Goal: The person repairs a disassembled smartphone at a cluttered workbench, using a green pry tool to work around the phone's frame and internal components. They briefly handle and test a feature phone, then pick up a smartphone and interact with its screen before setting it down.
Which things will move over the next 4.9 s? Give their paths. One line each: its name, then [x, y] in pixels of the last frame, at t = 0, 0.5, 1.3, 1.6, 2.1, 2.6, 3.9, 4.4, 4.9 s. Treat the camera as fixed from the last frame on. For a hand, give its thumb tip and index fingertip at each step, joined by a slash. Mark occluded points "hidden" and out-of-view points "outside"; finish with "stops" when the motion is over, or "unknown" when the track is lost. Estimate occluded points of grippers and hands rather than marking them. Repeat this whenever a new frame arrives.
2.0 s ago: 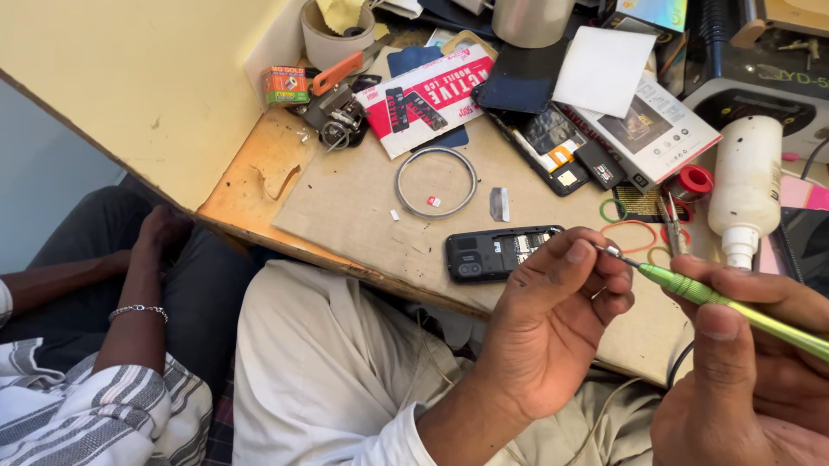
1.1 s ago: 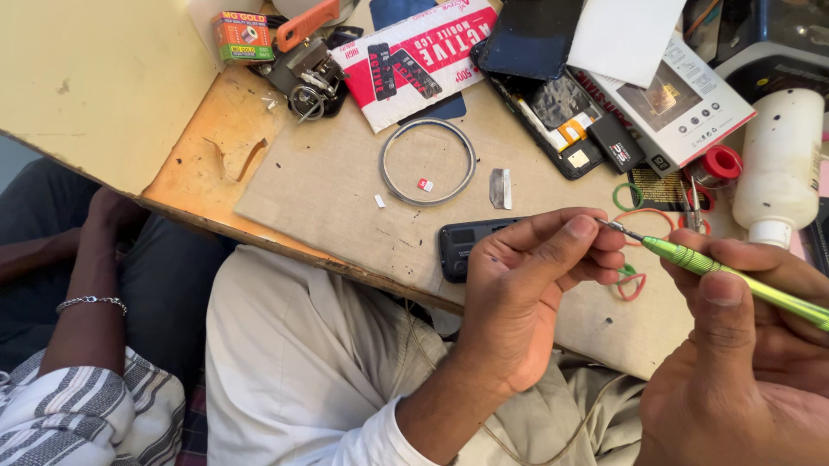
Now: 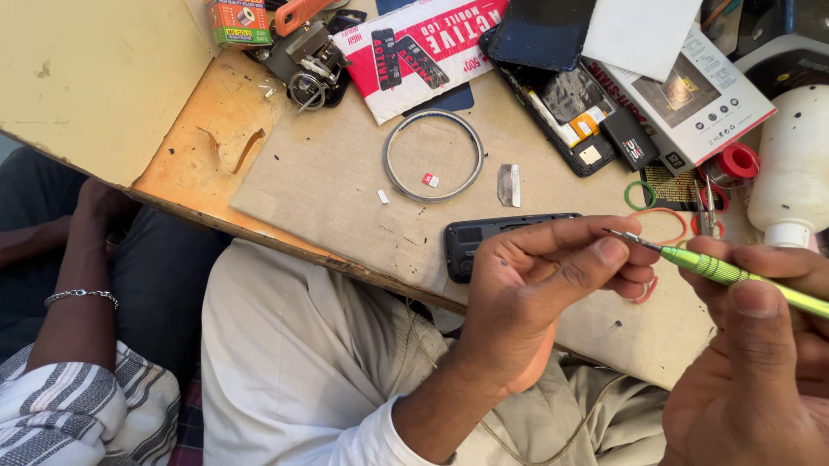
green precision screwdriver: [732, 274] [638, 242] [557, 262] [532, 268] [544, 256] [509, 284] [499, 274] [517, 275] [738, 232]
black feature phone with open back: [474, 242] [474, 242] [489, 249] [484, 251] [496, 246] [504, 248] [504, 246] [513, 250] [520, 260]
left hand: [604, 251]/[626, 240] [476, 292]/[467, 175] [473, 304]/[464, 195] [470, 303]/[458, 196] [470, 302]/[452, 190] [473, 301]/[455, 191] [470, 302]/[458, 193] [467, 300]/[460, 200] [475, 253]/[483, 192]
right hand: [751, 308]/[739, 293] [615, 249]/[611, 227] [528, 276]/[553, 225] [517, 290]/[537, 242] [495, 266]/[530, 232] [499, 290]/[523, 266] [476, 286]/[498, 257] [499, 294]/[534, 263] [779, 232]/[758, 243]

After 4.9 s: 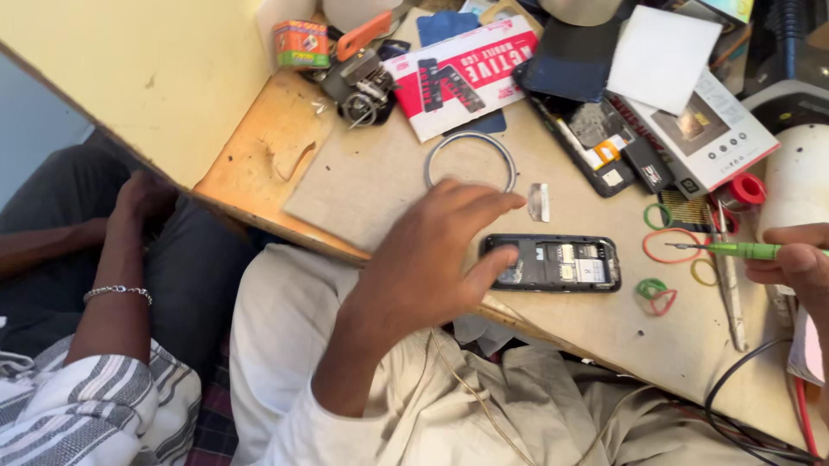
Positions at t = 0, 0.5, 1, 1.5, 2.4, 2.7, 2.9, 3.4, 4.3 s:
green precision screwdriver: [745, 250] [729, 278] [737, 272] [770, 222] hidden hidden hidden [703, 292] [677, 317]
black feature phone with open back: [551, 263] [551, 263] [551, 263] [551, 263] [551, 263] [551, 263] [551, 263] [551, 263] [567, 271]
disassembled smartphone frame: [587, 138] [587, 138] [607, 130] [632, 123] [662, 107] [668, 103] [666, 111] [587, 141] [587, 141]
dark phone screen panel: [570, 62] [570, 62] [618, 54] [641, 103] [675, 101] [676, 100] [677, 105] [652, 92] [603, 66]
red and white ACTIVE LCD packet: [462, 78] [462, 78] [445, 49] [445, 71] stops
white square sheet: [662, 60] [662, 60] [664, 63] [675, 63] [695, 62] [696, 60] [692, 62] [673, 67] [673, 67]
left hand: [508, 259]/[518, 202] [524, 166]/[561, 127] [571, 130]/[627, 91] [621, 96]/[672, 64] [648, 87]/[684, 64] [655, 92]/[691, 71] [650, 88]/[688, 61] [581, 113]/[645, 66] [582, 309]/[585, 220]
right hand: [784, 250]/[763, 261] [728, 270]/[766, 254] [761, 268]/[742, 275] [749, 202]/[731, 206] [633, 157]/[628, 148] [638, 157]/[642, 155] [639, 165]/[647, 168] [650, 290]/[644, 276] [622, 307]/[611, 286]

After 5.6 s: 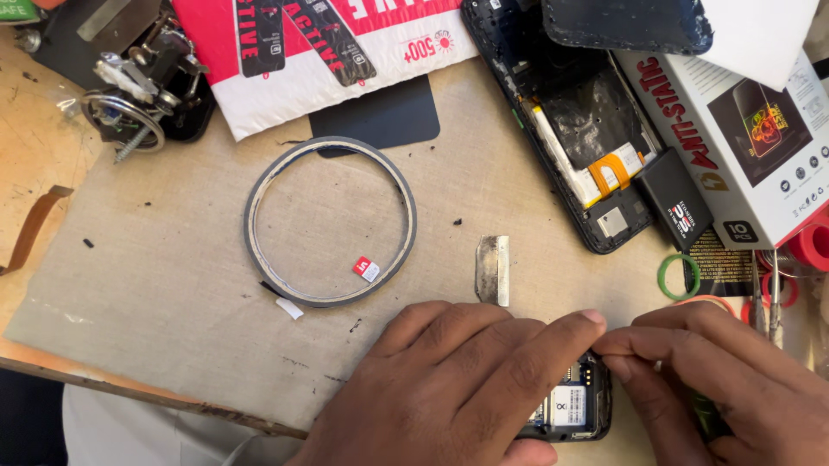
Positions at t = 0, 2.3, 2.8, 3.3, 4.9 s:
green precision screwdriver: [706, 414] hidden hidden [706, 385] [681, 272]
black feature phone with open back: [551, 399] [554, 394] [556, 393] [556, 393] [570, 368]
left hand: [573, 463]/[579, 309] [542, 379]/[528, 377] [540, 382]/[528, 383] [545, 389]/[535, 372] [569, 429]/[552, 348]

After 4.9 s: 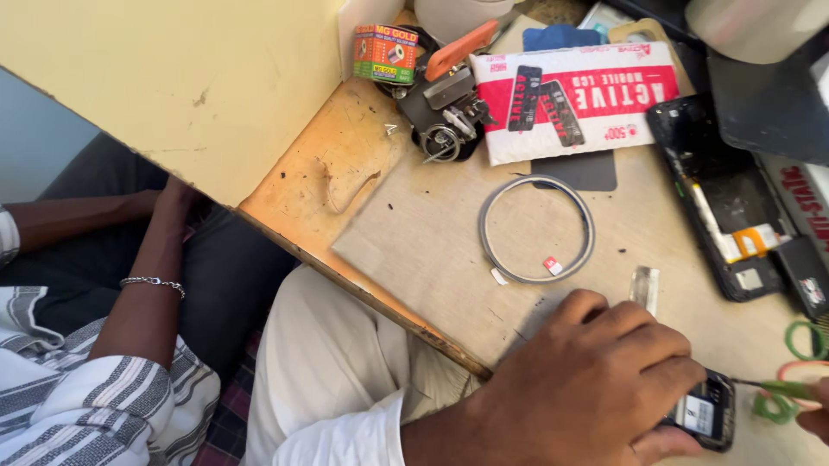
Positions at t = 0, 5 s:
black feature phone with open back: [686, 408] [651, 386]
metal circuit board holder: [444, 114] [470, 199]
left hand: [682, 457]/[672, 384] [450, 258]/[451, 230]

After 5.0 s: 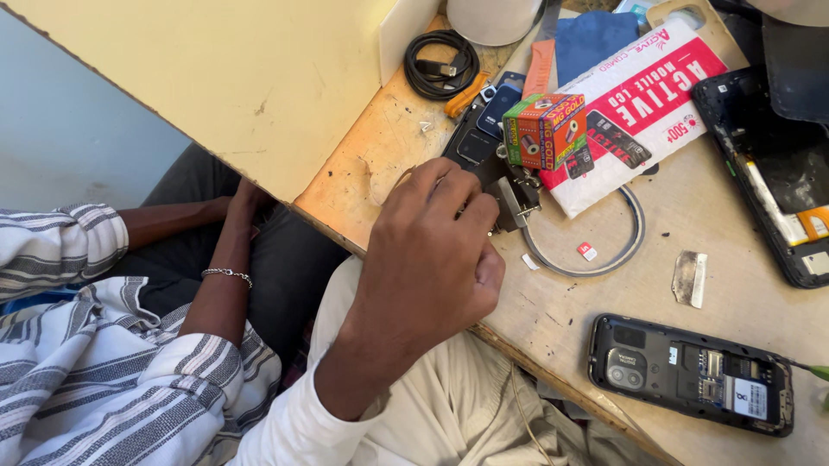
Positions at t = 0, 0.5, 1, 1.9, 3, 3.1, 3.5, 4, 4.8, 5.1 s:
black feature phone with open back: [690, 375] [690, 375] [690, 375] [751, 387] [739, 389] [740, 390] [742, 390] [743, 389] [731, 381] [685, 366]
metal circuit board holder: [503, 188] [490, 199] stops
left hand: [485, 245]/[484, 218] [488, 235]/[476, 223] [748, 409]/[745, 392] [743, 418]/[737, 393] [729, 456]/[758, 366] [733, 457]/[762, 367] [734, 448]/[761, 387] [737, 441]/[779, 370] [730, 438]/[761, 360] [650, 431]/[678, 332]

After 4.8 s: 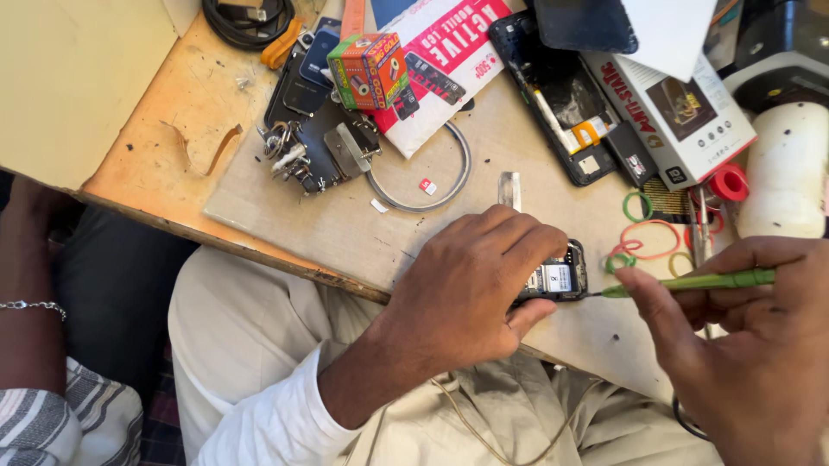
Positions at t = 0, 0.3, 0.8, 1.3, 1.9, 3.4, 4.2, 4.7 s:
green precision screwdriver: [693, 282] [597, 174] [466, 156] stops
black feature phone with open back: [547, 273] [515, 272] [499, 224] [571, 232] [442, 261] [452, 260] [461, 266] [462, 266]
black phone battery: [631, 154] [631, 154] [654, 195] [680, 239] [641, 203] stops
red and white SIM card: [427, 186] [427, 186] [427, 186] [427, 186] [427, 186] [427, 186] [427, 186] [550, 249]
left hand: [549, 314]/[556, 247] [495, 327]/[499, 240] [494, 256]/[472, 139] [558, 241]/[554, 155] [406, 278]/[385, 200] [422, 261]/[438, 177] [423, 261]/[438, 179] [416, 269]/[433, 184]
right hand: [651, 289]/[713, 267] [651, 203]/[674, 199] [632, 172]/[631, 103] [681, 245]/[694, 194] [446, 183]/[433, 170] [514, 309]/[480, 276] [630, 283]/[618, 266] [568, 265]/[555, 243]

